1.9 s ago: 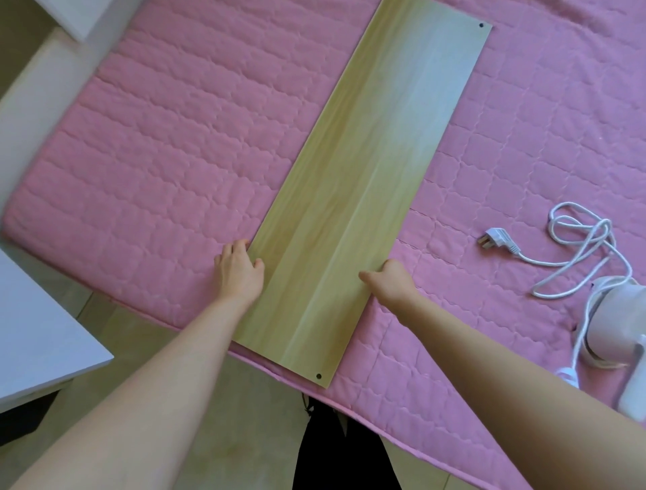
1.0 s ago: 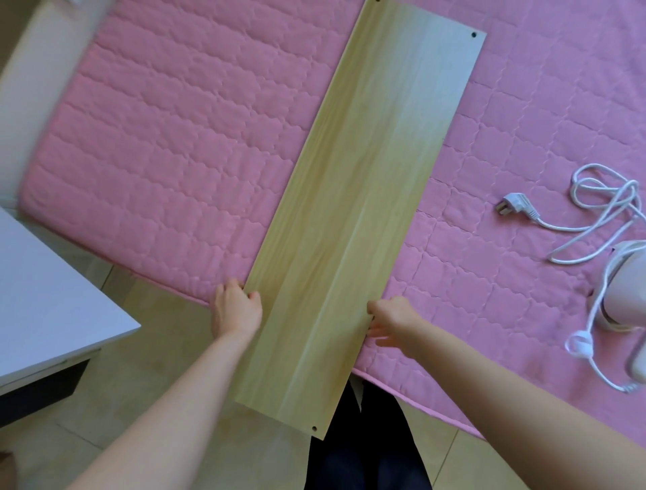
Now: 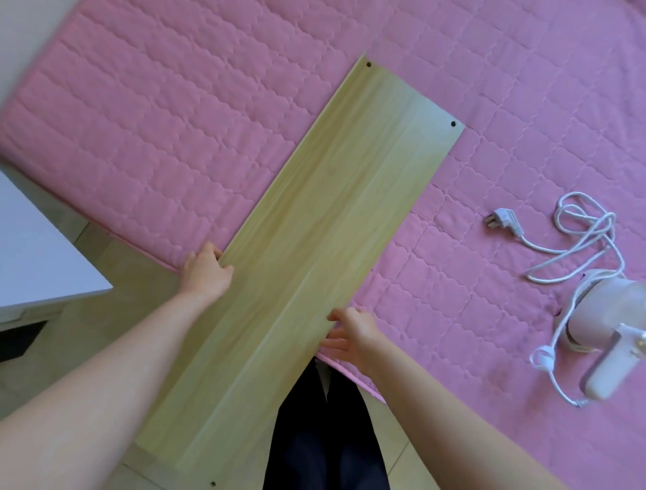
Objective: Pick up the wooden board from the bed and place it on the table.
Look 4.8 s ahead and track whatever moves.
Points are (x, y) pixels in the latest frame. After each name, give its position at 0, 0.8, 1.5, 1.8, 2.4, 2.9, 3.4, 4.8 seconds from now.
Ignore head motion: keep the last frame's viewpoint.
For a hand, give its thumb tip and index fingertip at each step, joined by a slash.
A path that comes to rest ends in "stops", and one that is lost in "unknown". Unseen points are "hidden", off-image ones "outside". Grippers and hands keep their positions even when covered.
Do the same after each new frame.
long wooden board: (301, 268) (294, 274) (303, 304) (318, 322) (303, 462) hidden hidden hidden
left hand: (228, 269)/(217, 259) (235, 275)/(222, 263) (259, 327)/(248, 306) (276, 353)/(268, 332) outside unknown
right hand: (330, 321)/(332, 319) (344, 297)/(351, 303) (321, 273)/(287, 259) (347, 279)/(316, 284) (399, 372)/(335, 404) unknown

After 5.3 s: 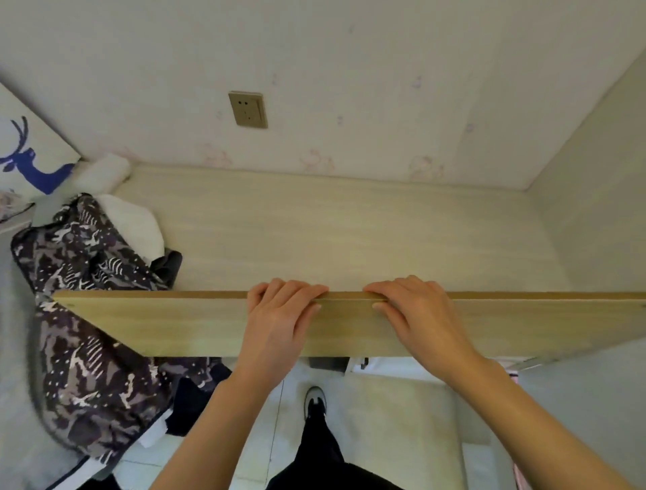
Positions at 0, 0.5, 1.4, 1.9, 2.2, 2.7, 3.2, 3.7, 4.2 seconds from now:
long wooden board: (353, 323) (361, 251) (368, 239) (364, 242) (361, 248) (358, 255) (356, 257) (352, 257) (341, 255)
left hand: (314, 300)/(323, 288) (327, 225)/(337, 217) (336, 207)/(344, 197) (322, 236)/(316, 208) (311, 253)/(300, 232) (311, 255)/(300, 236) (310, 255)/(298, 236) (296, 261)/(282, 240) (284, 259)/(271, 238)
right hand: (378, 300)/(365, 290) (381, 229)/(373, 223) (380, 204)/(372, 199) (363, 215)/(362, 190) (360, 225)/(359, 199) (358, 233)/(360, 215) (365, 228)/(364, 218) (391, 267)/(395, 246) (374, 274)/(379, 247)

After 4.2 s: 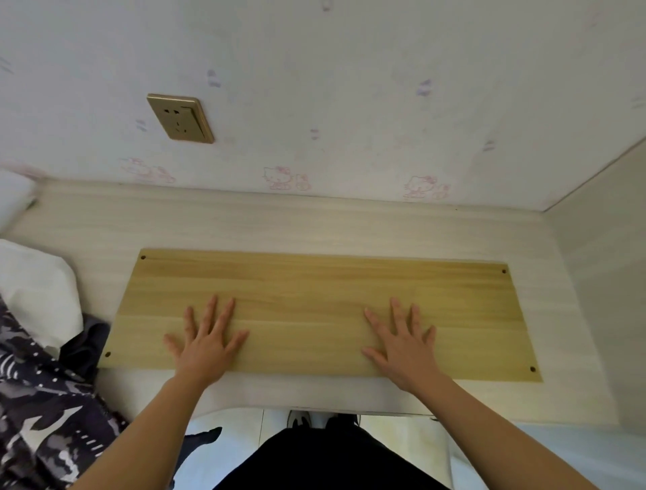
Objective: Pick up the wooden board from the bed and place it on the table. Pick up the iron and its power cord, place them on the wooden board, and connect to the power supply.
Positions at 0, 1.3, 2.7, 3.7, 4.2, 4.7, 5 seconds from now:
long wooden board: (321, 313) (353, 315) (353, 315) hidden hidden hidden hidden
left hand: (246, 329)/(228, 297) (274, 354)/(252, 324) outside outside outside outside outside
right hand: (363, 346)/(369, 307) (379, 360)/(385, 325) outside unknown

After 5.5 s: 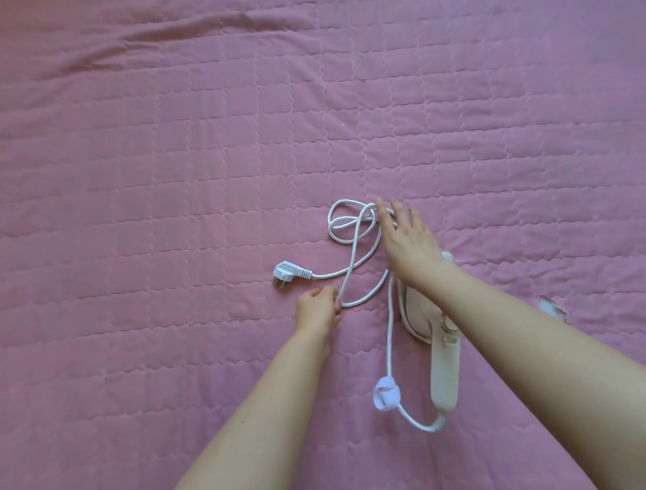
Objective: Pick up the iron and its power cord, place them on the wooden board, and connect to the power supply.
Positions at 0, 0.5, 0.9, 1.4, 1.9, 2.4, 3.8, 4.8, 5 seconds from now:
small cream handheld iron: (436, 318) (436, 318) (436, 318) (436, 318) (436, 318) (440, 304) (449, 302) (301, 398) hidden
white power cord with plug: (356, 240) (340, 263) (327, 307) (319, 320) (318, 326) (343, 321) (379, 324) outside outside
cream iron resting base: (409, 318) (409, 318) (409, 318) (409, 318) (409, 318) (409, 318) (416, 295) outside hidden
left hand: (335, 296)/(338, 296) (330, 283)/(321, 279) (320, 309)/(304, 286) (341, 302)/(303, 301) (323, 309)/(315, 304) (377, 306)/(345, 295) (406, 307)/(408, 304) outside unknown
right hand: (398, 250)/(384, 199) (360, 269)/(363, 235) (351, 322)/(357, 304) (349, 345)/(325, 322) (379, 351)/(373, 329) (443, 353)/(458, 348) (464, 349)/(475, 353) unknown

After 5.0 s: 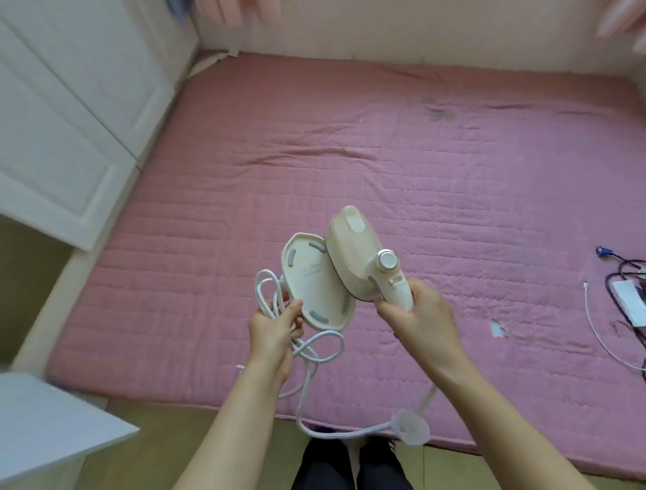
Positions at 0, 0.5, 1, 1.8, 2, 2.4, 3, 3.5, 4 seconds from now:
small cream handheld iron: (366, 259) (307, 336) outside outside outside outside outside outside outside
white power cord with plug: (290, 325) (243, 489) outside outside outside outside outside outside outside
cream iron resting base: (315, 281) (250, 420) outside hidden hidden hidden hidden hidden outside
left hand: (302, 306)/(297, 302) (248, 447)/(234, 449) outside outside outside outside outside outside outside
right hand: (382, 302)/(392, 307) (354, 396)/(367, 397) outside outside outside outside outside outside outside

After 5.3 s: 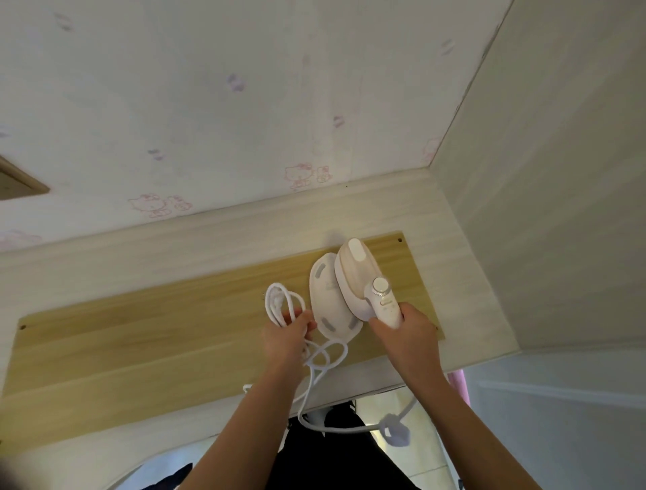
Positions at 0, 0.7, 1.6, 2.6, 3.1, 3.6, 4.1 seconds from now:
small cream handheld iron: (367, 283) (313, 300) (281, 333) stops
white power cord with plug: (301, 333) (222, 324) (198, 319) (155, 325) (177, 318) (133, 323) (138, 316)
cream iron resting base: (331, 298) (270, 325) stops
left hand: (309, 314)/(307, 314) (232, 300)/(226, 300) (199, 293)/(198, 289) (168, 332)/(158, 306) (67, 328)/outside outside (28, 283)/(40, 255)
right hand: (372, 320)/(385, 323) (333, 332)/(344, 336) (330, 299)/(351, 275) (234, 297)/(221, 310) (281, 254)/(267, 265) (231, 299)/(224, 280) (177, 353)/(181, 370)

